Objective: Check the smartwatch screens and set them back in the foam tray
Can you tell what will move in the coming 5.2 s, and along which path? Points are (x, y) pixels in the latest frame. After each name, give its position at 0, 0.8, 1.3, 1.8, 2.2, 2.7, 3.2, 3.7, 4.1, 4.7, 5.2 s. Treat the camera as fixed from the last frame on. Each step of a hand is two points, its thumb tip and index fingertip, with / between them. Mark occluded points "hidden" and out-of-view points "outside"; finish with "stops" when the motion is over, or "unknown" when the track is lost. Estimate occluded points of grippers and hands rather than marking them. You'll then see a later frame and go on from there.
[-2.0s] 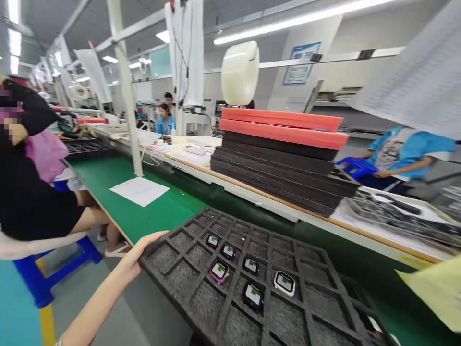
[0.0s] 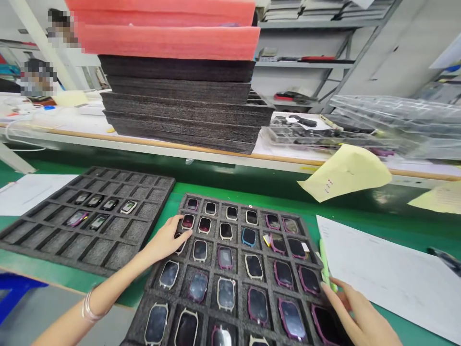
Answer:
black foam tray full of watches: (234, 274) (238, 245) stops
silver smartwatch: (156, 323) (156, 323) (156, 323) (156, 323) (168, 265) (178, 273) (188, 280) (194, 274) stops
silver smartwatch: (187, 330) (187, 330) (187, 330) (187, 330) (191, 275) (235, 291) (237, 289) (213, 269) stops
left hand: (189, 227)/(186, 217) (197, 204)/(191, 202) (182, 252)/(179, 252) (181, 269)/(181, 268) (178, 253)/(181, 252) unknown
right hand: (325, 288)/(325, 279) (215, 232)/(215, 219) (220, 213)/(219, 204) (205, 281)/(200, 278) (191, 283)/(193, 258) (219, 306)/(216, 275) (233, 292)/(219, 261) (223, 272)/(216, 251) (226, 269)/(217, 254) (223, 276)/(215, 257) (225, 275)/(216, 258)

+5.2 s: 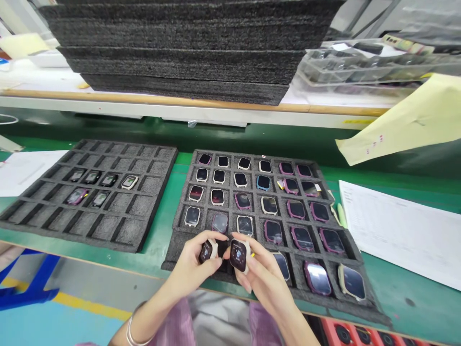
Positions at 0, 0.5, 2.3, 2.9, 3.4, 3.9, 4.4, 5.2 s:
silver smartwatch: (207, 251) (207, 249) (197, 250) (203, 252) (206, 257) (204, 253) (191, 250) (177, 249)
silver smartwatch: (239, 255) (241, 255) hidden (235, 259) (246, 273) (242, 271) (230, 265) (206, 256)
left hand: (220, 258)/(227, 240) (219, 255)/(223, 237) (207, 237)/(214, 230) (203, 251)/(212, 229) (204, 257)/(213, 235) (209, 259)/(212, 230) (201, 249)/(203, 231) (187, 241)/(193, 228)

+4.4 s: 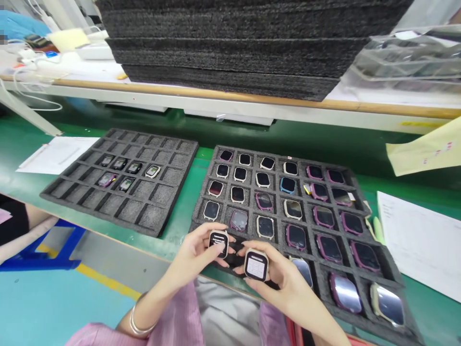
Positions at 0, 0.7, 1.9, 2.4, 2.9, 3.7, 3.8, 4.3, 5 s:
silver smartwatch: (218, 244) (208, 242) (149, 204) (202, 210) (218, 227) (233, 244) (232, 244) (229, 241) (227, 242)
silver smartwatch: (256, 265) (229, 253) hidden hidden (229, 252) hidden hidden hidden hidden
left hand: (226, 245)/(227, 227) (211, 235)/(216, 224) (162, 200)/(155, 184) (219, 223)/(215, 199) (235, 235)/(231, 216) (251, 250)/(244, 243) (250, 250)/(243, 243) (247, 248)/(240, 241) (243, 246)/(236, 240)
right hand: (246, 276)/(242, 245) (232, 258)/(222, 236) unknown

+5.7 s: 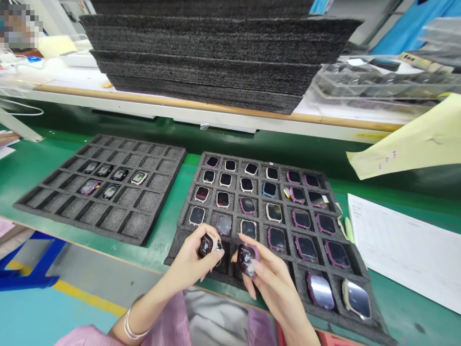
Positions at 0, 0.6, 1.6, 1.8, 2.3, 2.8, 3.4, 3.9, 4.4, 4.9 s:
silver smartwatch: (207, 246) (216, 246) (212, 246) (212, 245) (210, 247) (209, 247) (210, 249) (214, 255) (216, 256) (218, 258)
purple smartwatch: (247, 259) (248, 252) (246, 258) (250, 260) (250, 262) (242, 265) (249, 269) stops
silver smartwatch with yellow tag: hidden hidden hidden hidden hidden hidden (287, 282) (294, 284) (274, 263) (276, 268)
left hand: (223, 250)/(218, 242) (216, 244)/(226, 226) (212, 250)/(220, 225) (214, 248)/(219, 226) (218, 244)/(220, 229) (212, 241)/(218, 227) (214, 245)/(220, 231) (220, 252)/(225, 237) (228, 260)/(228, 236) (232, 266)/(230, 239)
right hand: (252, 258)/(240, 235) (248, 254)/(244, 227) (239, 272)/(242, 233) (243, 269)/(242, 240) (246, 269)/(245, 245) (242, 275)/(242, 248) (281, 277)/(278, 276) (293, 267)/(294, 280) (280, 260)/(270, 242) (286, 268)/(274, 250)

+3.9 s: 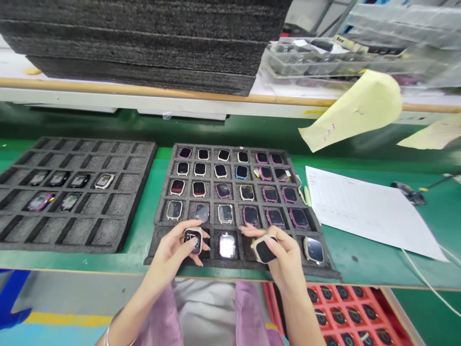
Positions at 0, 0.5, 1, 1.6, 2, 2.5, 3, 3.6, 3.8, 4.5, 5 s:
silver smartwatch with yellow tag: (264, 249) (247, 235) (248, 239) (247, 241) (246, 244) (245, 246) (246, 245) (245, 246) (247, 246) (239, 237) (236, 243)
left hand: (197, 237)/(202, 222) (205, 242)/(204, 221) (209, 247)/(207, 222) (207, 246)/(203, 237) (203, 249)/(202, 241) (200, 250)/(199, 243) (199, 247)/(197, 240) (196, 246)/(194, 239) (197, 246)/(195, 240) (203, 241)/(202, 215) (198, 236)/(205, 217)
right hand: (262, 235)/(264, 245) (251, 231)/(243, 217) (255, 237)/(246, 224) (257, 242)/(246, 228) (254, 244)/(245, 232) (253, 246)/(244, 233) (254, 245)/(244, 231) (252, 246)/(243, 231) (254, 245)/(245, 232) (247, 233)/(234, 217) (229, 251)/(228, 220)

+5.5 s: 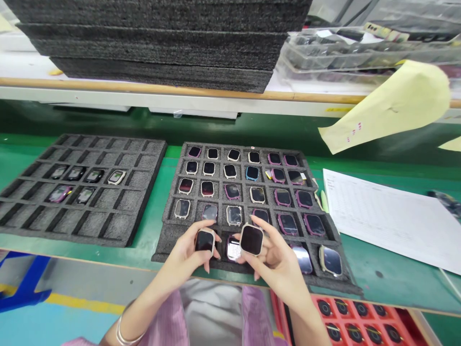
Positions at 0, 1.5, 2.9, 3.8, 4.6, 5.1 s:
silver smartwatch: (205, 242) (198, 248) (196, 245) (193, 245) (210, 238) (205, 243)
silver smartwatch with yellow tag: (251, 239) (248, 253) (249, 251) (252, 250) (245, 244) (244, 244)
left hand: (213, 248)/(215, 223) (209, 253)/(205, 244) (205, 252)/(202, 242) (208, 247)/(199, 240) (208, 239)/(217, 219) (217, 249)/(214, 234)
right hand: (242, 251)/(249, 216) (256, 257)/(250, 235) (258, 254)/(248, 233) (260, 251)/(249, 231) (246, 245)/(240, 221) (250, 247)/(244, 221)

